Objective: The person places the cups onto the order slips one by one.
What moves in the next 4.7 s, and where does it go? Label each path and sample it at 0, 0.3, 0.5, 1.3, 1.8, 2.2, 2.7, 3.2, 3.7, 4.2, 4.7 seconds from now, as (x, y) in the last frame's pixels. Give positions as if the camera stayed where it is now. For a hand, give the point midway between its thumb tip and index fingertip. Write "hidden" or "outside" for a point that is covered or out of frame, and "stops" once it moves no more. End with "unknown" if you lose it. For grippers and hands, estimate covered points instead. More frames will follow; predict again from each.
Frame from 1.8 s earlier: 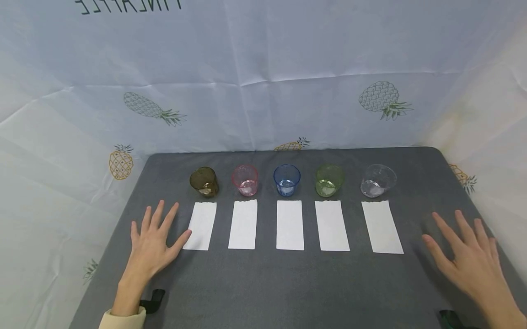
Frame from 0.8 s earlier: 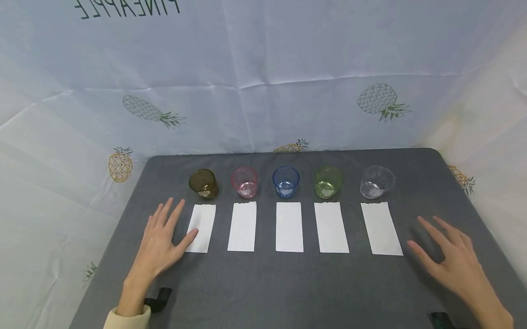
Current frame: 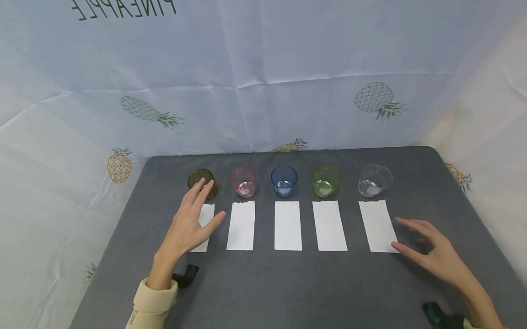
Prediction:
left hand: (215, 199) (232, 193) (244, 189) (303, 170) (343, 165) (370, 169) (382, 173) stops

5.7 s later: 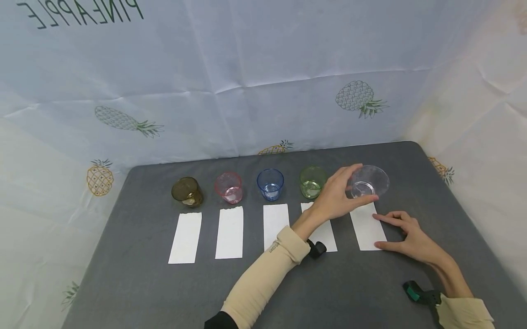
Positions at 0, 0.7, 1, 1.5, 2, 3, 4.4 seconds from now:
clear glass cup: (368, 184) (370, 195) (372, 198) (374, 204) (376, 210) (377, 217) (375, 215)
left hand: (372, 181) (373, 193) (374, 198) (377, 203) (380, 210) (381, 217) (383, 215)

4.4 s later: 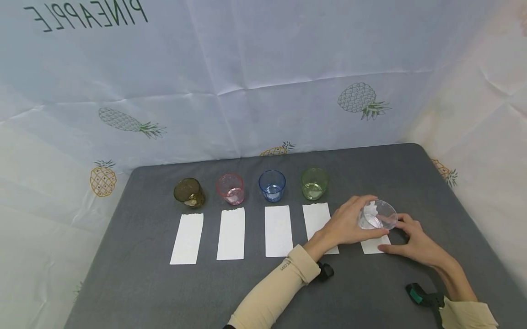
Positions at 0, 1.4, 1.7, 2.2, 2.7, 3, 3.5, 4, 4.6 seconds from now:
left hand: (385, 217) (373, 206) (366, 199) (345, 187) (328, 176) (321, 173) (321, 173) (322, 175) (323, 178)
right hand: (383, 239) (388, 233) (393, 229) (409, 224) (405, 221) (395, 219) (355, 221) (329, 228) (323, 235)

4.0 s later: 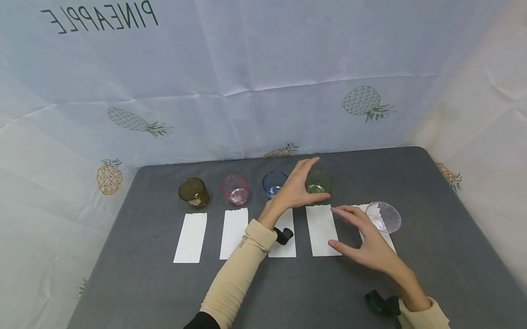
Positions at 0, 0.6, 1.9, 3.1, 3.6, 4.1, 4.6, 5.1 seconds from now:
green glass cup: (319, 186) (319, 186) (320, 186) (319, 186) (317, 189) (318, 196) (321, 205) (324, 213)
left hand: (326, 177) (327, 179) (324, 180) (325, 182) (323, 186) (324, 195) (328, 204) (331, 212)

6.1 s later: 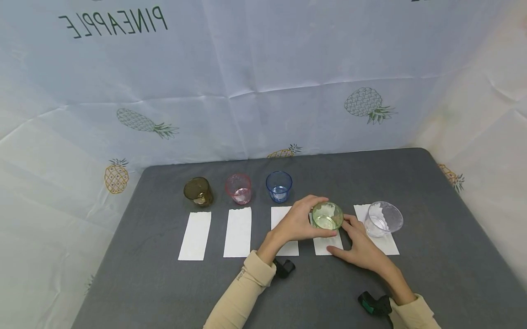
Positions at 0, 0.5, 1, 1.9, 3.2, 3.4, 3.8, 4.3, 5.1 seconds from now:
left hand: (333, 218) (334, 218) (334, 218) (331, 216) (283, 188) (279, 184) (280, 179) stops
right hand: (331, 235) (331, 236) (331, 237) (333, 235) (330, 222) (324, 222) (302, 224) (281, 230) (285, 234)

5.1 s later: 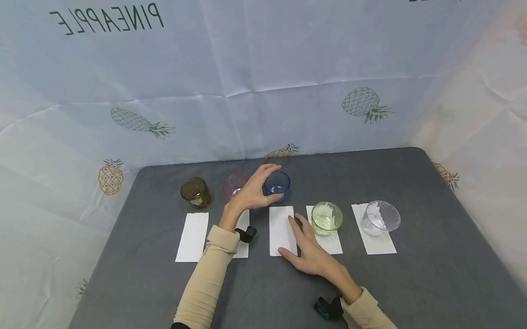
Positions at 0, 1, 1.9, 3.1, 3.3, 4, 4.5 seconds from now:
blue glass cup: (278, 186) (278, 186) (279, 188) (280, 202) (280, 204) (278, 210) (280, 214)
left hand: (281, 181) (281, 182) (285, 185) (287, 202) (286, 205) (284, 211) (286, 215)

